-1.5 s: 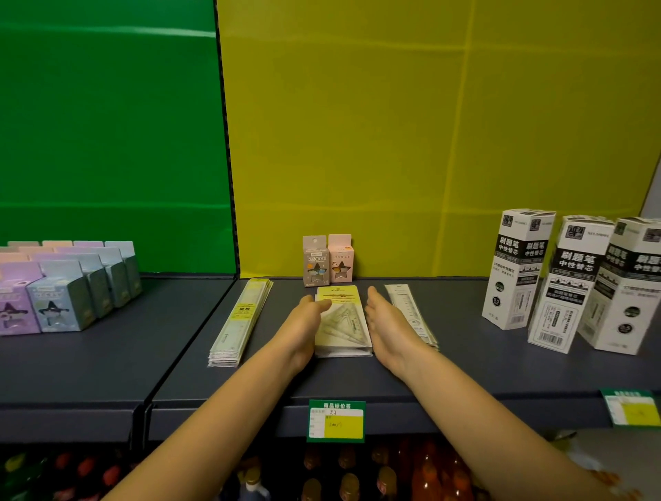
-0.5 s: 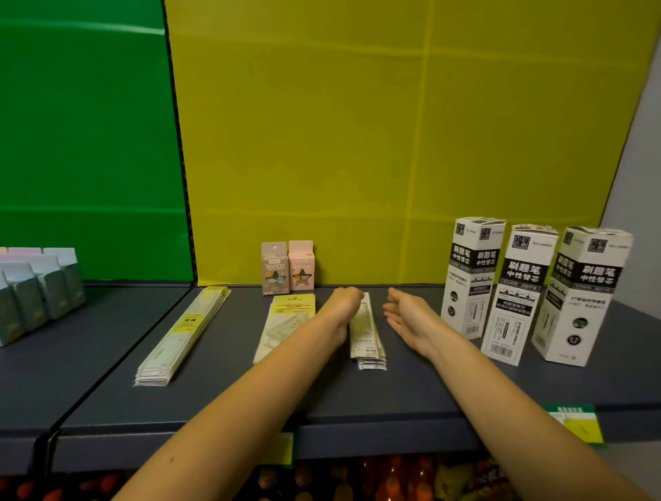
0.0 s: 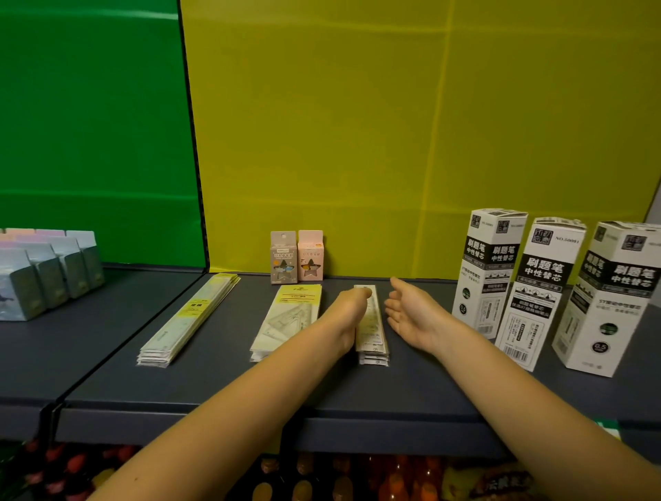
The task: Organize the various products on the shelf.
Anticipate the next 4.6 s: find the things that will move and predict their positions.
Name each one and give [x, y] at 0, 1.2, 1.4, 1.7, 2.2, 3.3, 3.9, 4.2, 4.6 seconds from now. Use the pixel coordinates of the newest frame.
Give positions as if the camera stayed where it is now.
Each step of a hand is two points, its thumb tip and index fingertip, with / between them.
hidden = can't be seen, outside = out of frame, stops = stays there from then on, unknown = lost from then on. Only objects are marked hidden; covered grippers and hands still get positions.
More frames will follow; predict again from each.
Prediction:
gray-brown box with star window: [284, 260] [282, 258] [284, 260] [276, 245] [189, 238] outside outside outside outside
pink box with star window: [311, 258] [309, 257] [310, 258] [311, 247] [266, 244] outside outside outside outside
left hand: [368, 290]/[364, 295] [288, 252]/[262, 221] [288, 260]/[277, 235] [282, 245]/[272, 230] [191, 234]/[189, 212] outside outside outside outside
right hand: [386, 278]/[388, 289] [309, 258]/[322, 219] [309, 260]/[316, 231] [308, 252]/[316, 231] [262, 241]/[277, 218] outside outside outside outside

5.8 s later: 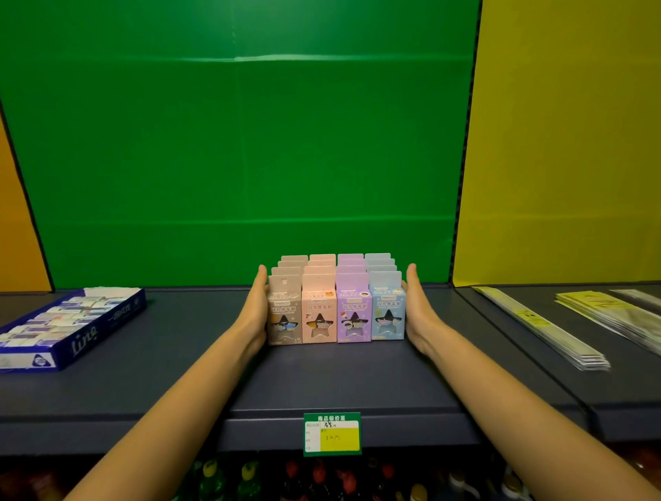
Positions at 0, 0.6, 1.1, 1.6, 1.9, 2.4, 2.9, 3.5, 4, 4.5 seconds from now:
left hand: [267, 267]/[300, 285] [244, 257]/[253, 262] [468, 294]/[450, 296] outside outside outside outside outside outside outside
right hand: [409, 265]/[373, 283] [428, 259]/[423, 262] outside outside outside outside outside outside outside outside

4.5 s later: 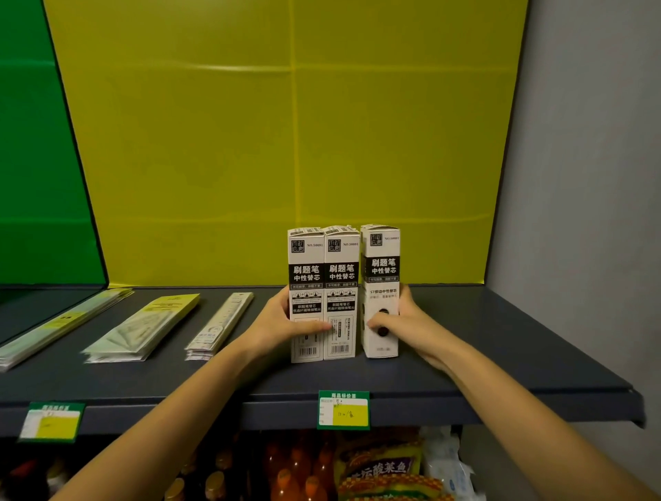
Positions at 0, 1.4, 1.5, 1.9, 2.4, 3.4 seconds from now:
tall black-and-white pen refill box: [307, 295] [311, 293] [310, 293] [314, 292] [326, 293] [304, 295]
tall black-and-white pen refill box: [341, 293] [345, 292] [344, 292] [349, 291] [360, 292] [338, 295]
tall black-and-white pen refill box: [381, 292] [385, 292] [384, 291] [382, 290] [396, 294] [374, 294]
left hand: [329, 327]/[325, 295] [330, 329]/[328, 299] [330, 329]/[328, 298] [334, 327]/[331, 296] [345, 331]/[343, 298] [330, 342]/[323, 309]
right hand: [363, 320]/[377, 282] [372, 325]/[381, 292] [367, 328]/[382, 288] [363, 339]/[377, 284] [370, 343]/[369, 303] [351, 346]/[351, 306]

